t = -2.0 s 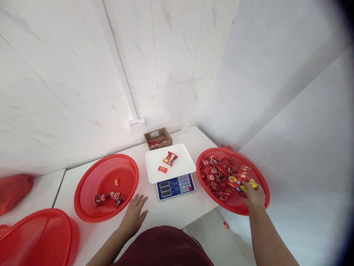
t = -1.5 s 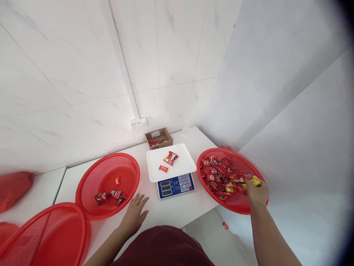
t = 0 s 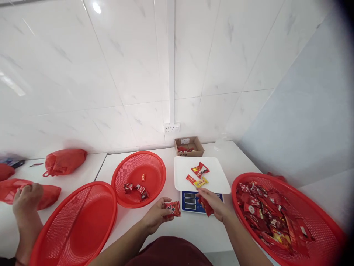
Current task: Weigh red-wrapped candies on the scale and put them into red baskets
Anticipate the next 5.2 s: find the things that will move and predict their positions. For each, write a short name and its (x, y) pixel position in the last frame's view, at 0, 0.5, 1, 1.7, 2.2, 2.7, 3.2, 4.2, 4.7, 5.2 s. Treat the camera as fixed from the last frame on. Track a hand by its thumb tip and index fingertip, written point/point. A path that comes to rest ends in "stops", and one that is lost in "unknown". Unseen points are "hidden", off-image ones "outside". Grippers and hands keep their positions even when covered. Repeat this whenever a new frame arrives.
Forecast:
red packet with black and white lettering: (173, 209) (179, 218) (172, 219) (171, 221) (173, 221) (196, 225) (209, 231) (191, 221) (193, 189) (188, 207)
dark red square candy packet: (207, 205) (210, 198) (204, 167) (198, 169) (193, 171) stops
small red and white candy: hidden hidden hidden hidden hidden hidden hidden (295, 217) (296, 221) (297, 225)
left hand: (175, 212)/(170, 202) (181, 209)/(176, 211) (174, 211)/(171, 210) (172, 212)/(169, 212) (175, 213)/(171, 213) (199, 216)/(192, 216) (212, 222)/(203, 222) (193, 213)/(188, 213) (196, 181)/(196, 179) (190, 200)/(188, 200)
right hand: (197, 189)/(196, 190) (207, 189)/(210, 185) (207, 161)/(206, 160) (198, 173)/(200, 167) unknown

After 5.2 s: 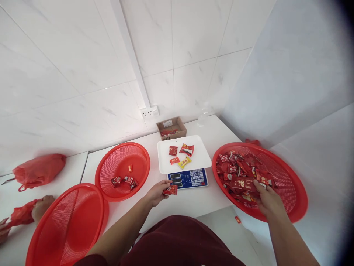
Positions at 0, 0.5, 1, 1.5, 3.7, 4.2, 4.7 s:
red mesh basket: (122, 171) (122, 171) (122, 171) (122, 171) (122, 171) (122, 171) (116, 166)
red packet with black and white lettering: (171, 190) (169, 194) (169, 196) (186, 199) hidden hidden hidden
small red and white candy: (262, 185) (241, 177) (179, 156) stops
left hand: (172, 184)/(172, 183) (170, 190)/(169, 187) (168, 195)/(167, 187) (188, 201)/(183, 194) (163, 186)/(164, 185) (146, 186)/(144, 176) (130, 181)/(128, 175)
right hand: (252, 179)/(254, 181) (237, 178)/(242, 174) (191, 159)/(193, 153) (184, 197)/(186, 207) (235, 177)/(230, 181) (217, 184)/(219, 179) (218, 185)/(220, 179)

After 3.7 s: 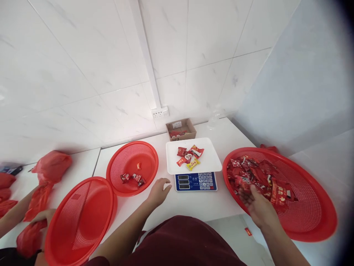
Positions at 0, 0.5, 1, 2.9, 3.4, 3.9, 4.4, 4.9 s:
red mesh basket: (132, 168) (132, 168) (126, 163) (123, 158) (111, 157) (98, 161) stops
red mesh basket: (80, 222) (80, 222) (80, 222) (118, 214) (127, 205) (135, 192) (142, 180) (142, 180)
left hand: (171, 186)/(171, 185) (154, 185)/(152, 174) (139, 178)/(137, 172) (113, 183)/(113, 177) (111, 178)/(108, 174) unknown
right hand: (248, 183)/(242, 187) (227, 190)/(230, 185) (228, 190)/(231, 185) (231, 189)/(231, 184) unknown

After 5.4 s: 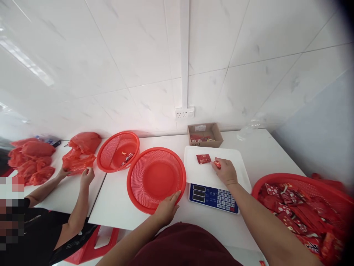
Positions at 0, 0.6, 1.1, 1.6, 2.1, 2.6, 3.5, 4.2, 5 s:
red mesh basket: (157, 180) (157, 180) (157, 180) (153, 177) (150, 176) stops
yellow candy: hidden (177, 178) (161, 193) stops
dark red square candy packet: (204, 159) (204, 159) (205, 162) (157, 167) stops
red and gold candy packet: (217, 164) (172, 158) (148, 180) stops
small orange-red candy: (185, 161) (169, 151) (161, 158) stops
small red and white candy: hidden (172, 166) (161, 186) hidden hidden hidden hidden hidden hidden
red bow-shaped candy packet: hidden hidden hidden hidden hidden hidden (216, 182) (198, 153) (198, 153)
white and red snack packet: hidden hidden hidden hidden hidden (349, 249) (195, 195) (206, 199) (219, 171)
red packet with round white logo: hidden hidden hidden hidden hidden (324, 236) (186, 196) (196, 205) hidden
left hand: (177, 206)/(180, 191) (177, 207)/(179, 191) (177, 207)/(179, 191) (173, 202)/(176, 188) (162, 202)/(166, 190) (190, 211)/(192, 196) (192, 189)/(197, 194) (203, 199)/(202, 200) (203, 168)/(199, 153)
right hand: (212, 162)/(214, 160) (182, 156)/(182, 150) (209, 165)/(206, 161) (215, 179)/(213, 168) (267, 225)/(283, 214) (321, 234)/(324, 229) (229, 183)/(227, 177) (202, 202)/(197, 197) (257, 222)/(265, 210)

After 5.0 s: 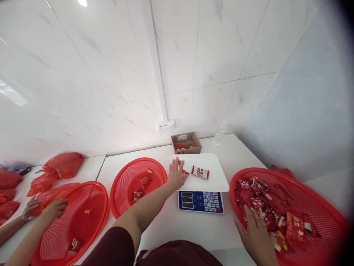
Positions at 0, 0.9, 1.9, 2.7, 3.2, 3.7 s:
red packet with round white logo: hidden (190, 161) (184, 177) stops
red candy with white dots: hidden hidden hidden (271, 216) (242, 215) hidden
small orange-red candy: hidden hidden hidden hidden (256, 214) (245, 213)
left hand: (187, 174)/(183, 161) (205, 170)/(195, 157) (208, 196)/(203, 185) (224, 207)/(221, 199) (260, 220)/(250, 216) unknown
right hand: (237, 216)/(242, 204) (240, 223)/(247, 216) (258, 214)/(267, 205) (286, 223)/(280, 217) (266, 223)/(255, 217) (244, 215)/(243, 212)

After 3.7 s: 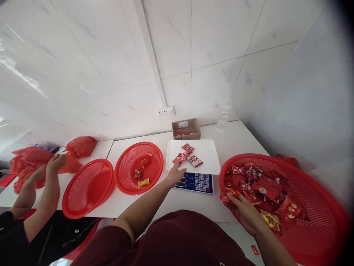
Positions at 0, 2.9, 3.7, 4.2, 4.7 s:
red mesh basket: (88, 188) (84, 188) (121, 204) (138, 183) (144, 171)
red mesh basket: (139, 168) (139, 168) (131, 150) (105, 156) (99, 163)
small orange-red candy: (231, 194) (197, 150) stops
right hand: (225, 192)/(226, 191) (231, 192)/(237, 187) (232, 192)/(237, 189) (233, 192)/(237, 189) (192, 166)/(195, 157)

